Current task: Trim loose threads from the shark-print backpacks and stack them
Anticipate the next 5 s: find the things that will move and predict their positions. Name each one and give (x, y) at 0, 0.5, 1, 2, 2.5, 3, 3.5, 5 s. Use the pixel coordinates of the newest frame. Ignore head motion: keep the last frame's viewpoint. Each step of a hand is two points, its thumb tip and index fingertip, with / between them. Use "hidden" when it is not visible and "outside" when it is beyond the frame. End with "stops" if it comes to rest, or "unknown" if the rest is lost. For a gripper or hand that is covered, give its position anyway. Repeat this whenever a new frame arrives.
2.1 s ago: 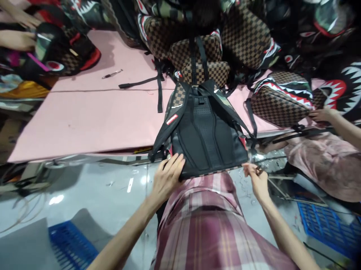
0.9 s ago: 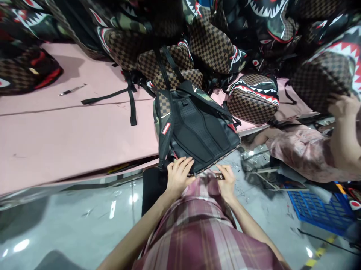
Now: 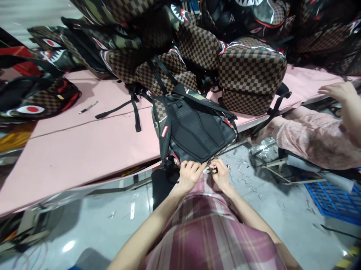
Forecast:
small black thread snips: (212, 169) (216, 170) (210, 169) (233, 153) (225, 152) (246, 150) (246, 148) (188, 180)
left hand: (203, 167)/(207, 163) (199, 176)/(203, 173) (202, 175)/(206, 173) (221, 148)/(221, 145) (218, 148)/(217, 151) (233, 145)/(226, 149) (237, 137)/(234, 140) (182, 165)/(187, 167)
right hand: (213, 168)/(209, 168) (215, 171)/(218, 164) (210, 170)/(210, 169) (232, 152)/(232, 152) (226, 153)/(227, 152) (245, 150)/(243, 150) (244, 147)/(243, 146) (198, 177)/(191, 172)

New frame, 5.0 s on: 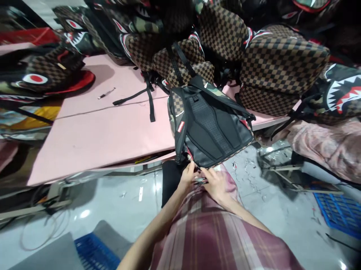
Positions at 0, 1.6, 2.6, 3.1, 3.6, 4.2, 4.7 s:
checkered shark-print backpack: (210, 126) (192, 139) (184, 147) (182, 146) (184, 143) stops
small black thread snips: (200, 178) (236, 159) hidden hidden (238, 135) (239, 138) (237, 147)
right hand: (210, 176)/(204, 170) (232, 158)/(231, 158) (235, 129)/(228, 134) (232, 129)/(224, 134) (232, 131)/(227, 136) (234, 137)/(234, 133) (238, 150)/(238, 149)

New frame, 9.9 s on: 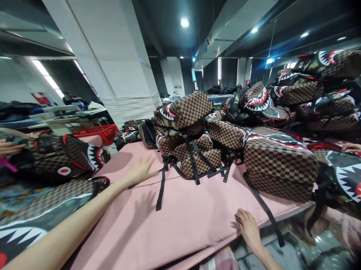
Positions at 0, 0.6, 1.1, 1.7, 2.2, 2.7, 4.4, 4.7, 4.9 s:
checkered shark-print backpack: (184, 111) (189, 115) (173, 223) outside outside outside hidden outside outside
small black thread snips: (238, 221) (237, 210) (249, 212) (241, 244) outside outside (230, 202) stops
left hand: (164, 158)/(160, 145) (190, 113)/(182, 112) outside outside (209, 246)/(209, 244) (215, 245)/(203, 244) unknown
right hand: (240, 222)/(235, 216) (241, 212)/(236, 203) (254, 205)/(248, 204) outside/(230, 262) outside outside unknown

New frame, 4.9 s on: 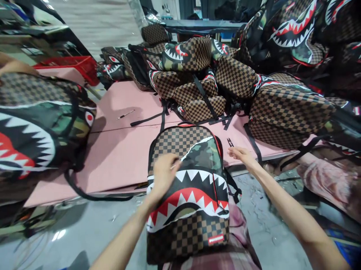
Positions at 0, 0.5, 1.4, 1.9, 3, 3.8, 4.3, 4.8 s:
checkered shark-print backpack: (188, 194) (189, 194) (189, 195) (193, 188) (200, 191) (203, 206) (187, 215) (199, 206)
small black thread snips: (231, 143) (231, 143) (231, 143) (231, 142) (236, 167) (230, 179) (206, 198) (242, 184)
left hand: (181, 159)/(179, 157) (153, 143)/(153, 138) (177, 170)/(179, 172) (193, 170)/(194, 167) unknown
right hand: (228, 149)/(223, 150) (212, 134)/(211, 129) (224, 235)/(223, 236) (231, 147)/(232, 144) (230, 168)/(230, 169) (228, 175)/(221, 170) (207, 195)/(198, 197) (238, 184)/(240, 186)

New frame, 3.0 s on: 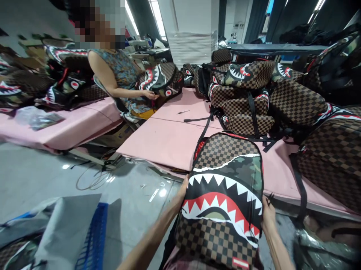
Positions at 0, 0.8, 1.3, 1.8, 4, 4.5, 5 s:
checkered shark-print backpack: (221, 204) (237, 220) (220, 219) (226, 218) (220, 181) (250, 194) (245, 208)
small black thread snips: (270, 199) (275, 207) (244, 213) (281, 222) hidden (321, 216) hidden
right hand: (262, 197)/(260, 198) (272, 201)/(264, 193) (244, 211)/(236, 208) (275, 220)/(276, 222) unknown

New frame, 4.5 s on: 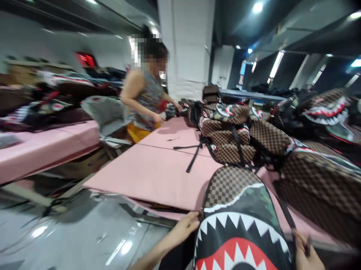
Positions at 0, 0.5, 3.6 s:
checkered shark-print backpack: (241, 229) (239, 247) (188, 210)
small black thread snips: (307, 246) hidden (203, 150)
slim metal hand tool: (173, 140) (173, 140) (213, 155)
left hand: (199, 224)/(201, 215) (202, 206)/(200, 211) (157, 199)/(150, 208)
right hand: (290, 234)/(288, 226) outside (209, 150)/(213, 152)

